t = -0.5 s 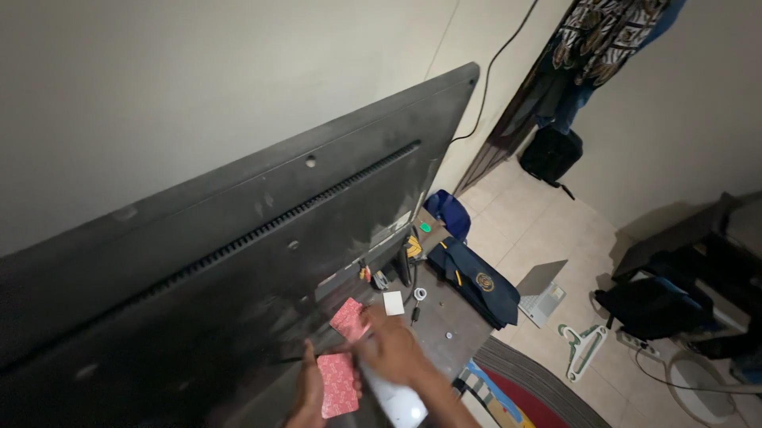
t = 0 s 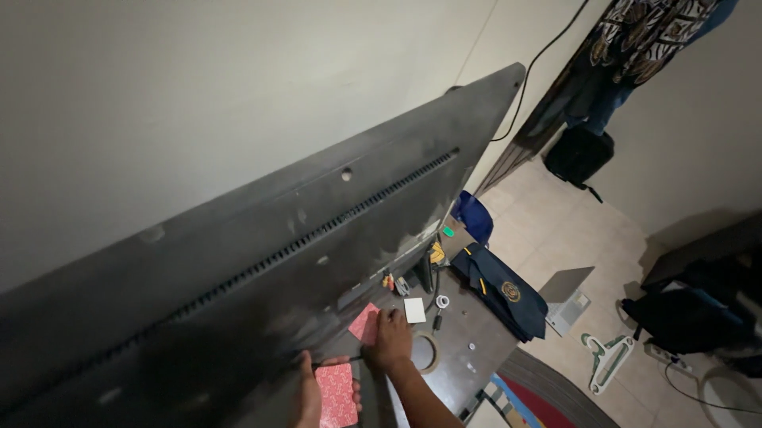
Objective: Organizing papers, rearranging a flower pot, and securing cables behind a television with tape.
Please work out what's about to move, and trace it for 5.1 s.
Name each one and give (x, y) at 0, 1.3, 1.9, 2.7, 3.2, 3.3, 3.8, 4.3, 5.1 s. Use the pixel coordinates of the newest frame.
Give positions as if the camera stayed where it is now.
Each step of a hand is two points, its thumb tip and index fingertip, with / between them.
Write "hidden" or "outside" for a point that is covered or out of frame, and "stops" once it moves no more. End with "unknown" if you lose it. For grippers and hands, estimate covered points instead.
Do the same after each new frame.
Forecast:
deck of red-backed playing cards: (336, 395) (348, 398) (345, 392) (358, 412) (364, 411) (363, 416) outside (338, 398) (345, 379)
red-backed playing card: (368, 326) (374, 327) (374, 349) hidden hidden hidden hidden hidden hidden
left hand: (304, 352)/(347, 359) (315, 359)/(360, 365) (312, 355)/(355, 361) (339, 356)/(369, 376) (342, 355)/(376, 363) (340, 358)/(377, 365) (318, 366)/(360, 372) (307, 358)/(347, 366) (311, 346)/(353, 353)
right hand: (366, 345)/(381, 314) (367, 350)/(384, 308) (374, 371)/(383, 327) outside/(359, 417) outside/(363, 411) outside/(361, 414) outside/(337, 418) (370, 370)/(371, 355) (363, 354)/(380, 318)

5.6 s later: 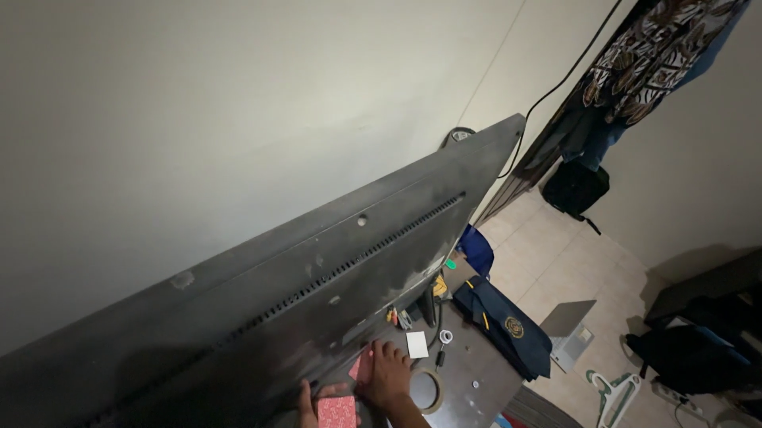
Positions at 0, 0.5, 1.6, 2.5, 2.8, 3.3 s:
deck of red-backed playing cards: (337, 414) (334, 410) outside outside outside outside
red-backed playing card: (362, 364) (377, 375) hidden hidden hidden hidden
left hand: (304, 377)/(343, 386) (301, 372)/(341, 380) (332, 378)/(368, 391) (396, 397)/(434, 412) (398, 413)/(439, 427) outside
right hand: (358, 385)/(374, 345) (379, 387)/(387, 350) outside outside outside outside

